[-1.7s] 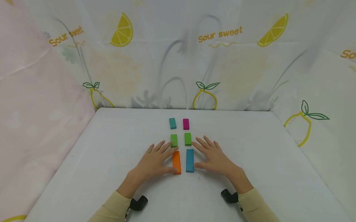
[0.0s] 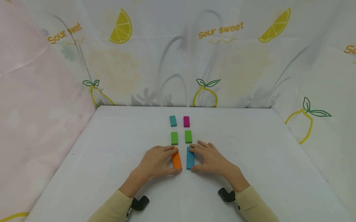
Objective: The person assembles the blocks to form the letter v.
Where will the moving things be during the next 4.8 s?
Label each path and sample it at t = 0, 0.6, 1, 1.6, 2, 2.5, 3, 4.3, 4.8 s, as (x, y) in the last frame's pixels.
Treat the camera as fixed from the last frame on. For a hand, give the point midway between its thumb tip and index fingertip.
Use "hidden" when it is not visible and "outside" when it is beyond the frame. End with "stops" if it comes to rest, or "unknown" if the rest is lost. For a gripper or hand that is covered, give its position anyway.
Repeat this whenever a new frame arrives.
left hand: (176, 160) (176, 163) (175, 166) stops

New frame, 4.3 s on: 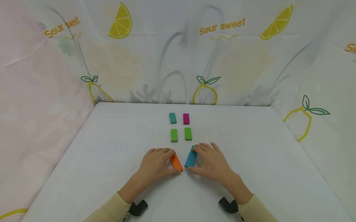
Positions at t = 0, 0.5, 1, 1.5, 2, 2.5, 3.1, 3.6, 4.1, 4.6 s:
left hand: (174, 165) (175, 164) (174, 164) (174, 165) (174, 164) (174, 164) (174, 165) (172, 164) (177, 171) (183, 179)
right hand: (188, 160) (187, 162) (186, 164) (186, 163) (186, 164) (186, 165) (187, 164) (188, 160) (191, 152) (192, 148)

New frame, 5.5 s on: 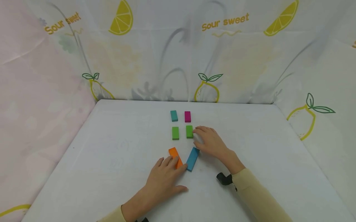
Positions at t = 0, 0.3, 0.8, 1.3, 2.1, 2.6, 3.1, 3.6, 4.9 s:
short green block: (190, 131) (190, 131) (190, 132) (190, 132) (190, 132) (191, 131) (193, 130) (197, 131) (200, 139)
right hand: (191, 138) (188, 135) (184, 134) (185, 134) (186, 133) (187, 132) (190, 132) (194, 133) (196, 141)

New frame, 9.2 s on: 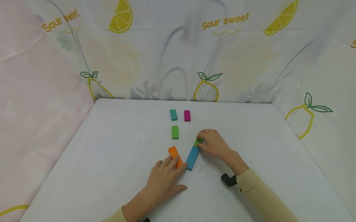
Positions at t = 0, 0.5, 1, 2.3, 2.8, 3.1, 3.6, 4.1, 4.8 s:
right hand: (194, 144) (195, 137) (194, 132) (188, 120) (185, 120) (185, 120) (184, 119) (186, 120) (188, 121)

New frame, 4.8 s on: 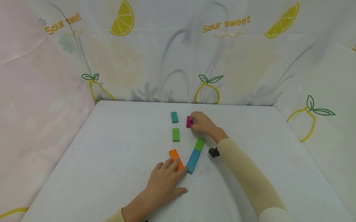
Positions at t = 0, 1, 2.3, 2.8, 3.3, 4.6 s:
short magenta block: (190, 121) (193, 123) (200, 124) (201, 124) (203, 126) (203, 131)
right hand: (188, 124) (192, 125) (198, 126) (199, 127) (201, 129) (202, 135)

